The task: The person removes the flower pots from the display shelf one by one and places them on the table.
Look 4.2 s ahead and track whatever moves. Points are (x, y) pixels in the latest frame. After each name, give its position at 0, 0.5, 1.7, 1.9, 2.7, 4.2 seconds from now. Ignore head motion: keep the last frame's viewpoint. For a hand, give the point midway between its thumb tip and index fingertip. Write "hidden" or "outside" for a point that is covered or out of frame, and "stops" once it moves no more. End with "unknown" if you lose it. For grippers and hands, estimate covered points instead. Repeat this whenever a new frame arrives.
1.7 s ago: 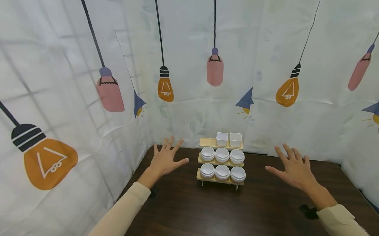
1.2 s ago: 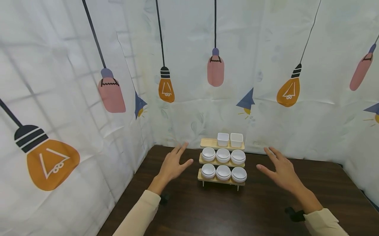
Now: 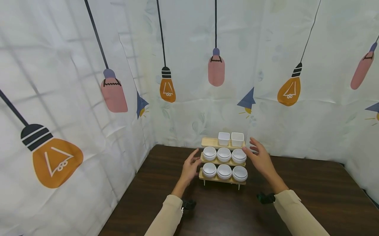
white square flower pot: (237, 139) (237, 139) (237, 138) (237, 137) (238, 138) (245, 140)
right hand: (243, 142) (239, 138) (232, 136) (232, 136) (233, 136) (241, 138)

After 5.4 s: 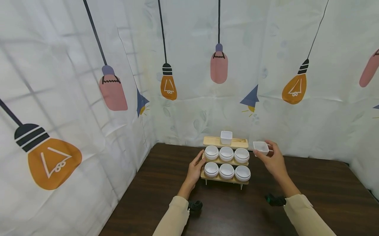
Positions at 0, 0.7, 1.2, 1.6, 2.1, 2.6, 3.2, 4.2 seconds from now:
white square flower pot: (261, 147) (266, 155) (267, 160) (267, 162) (267, 163) (266, 162) (266, 160) (264, 158)
right hand: (256, 146) (262, 153) (264, 159) (264, 161) (264, 163) (264, 162) (263, 160) (262, 158)

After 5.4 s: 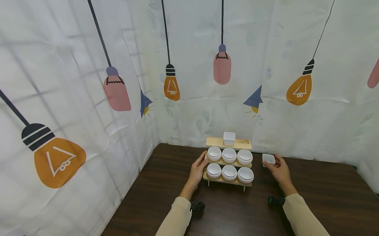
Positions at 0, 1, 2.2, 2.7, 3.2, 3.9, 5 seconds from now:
right hand: (267, 160) (272, 158) (233, 136) (227, 136) stops

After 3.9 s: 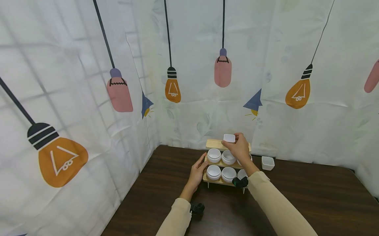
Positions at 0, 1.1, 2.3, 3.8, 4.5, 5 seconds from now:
white square flower pot: (229, 139) (229, 139) (236, 137) (251, 145) (258, 150) (264, 154)
right hand: (224, 139) (224, 139) (231, 136) (246, 143) (254, 149) (259, 153)

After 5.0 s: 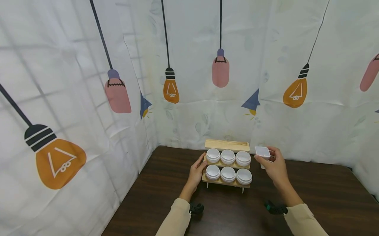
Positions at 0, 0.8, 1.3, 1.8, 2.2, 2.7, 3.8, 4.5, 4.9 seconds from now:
white square flower pot: (262, 153) (269, 162) (274, 169) (277, 172) (279, 173) (281, 173) (282, 168) (282, 166) (281, 164)
right hand: (258, 152) (265, 162) (270, 169) (274, 172) (276, 173) (279, 173) (281, 168) (280, 166) (278, 165)

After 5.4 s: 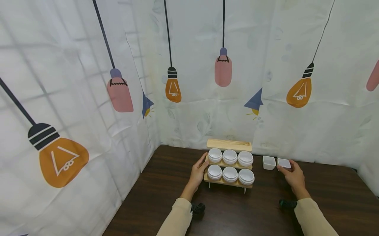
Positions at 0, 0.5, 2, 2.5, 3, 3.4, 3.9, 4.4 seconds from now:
right hand: (282, 164) (282, 164) (285, 167) (287, 171) (287, 175) (264, 167) (247, 160) (241, 159)

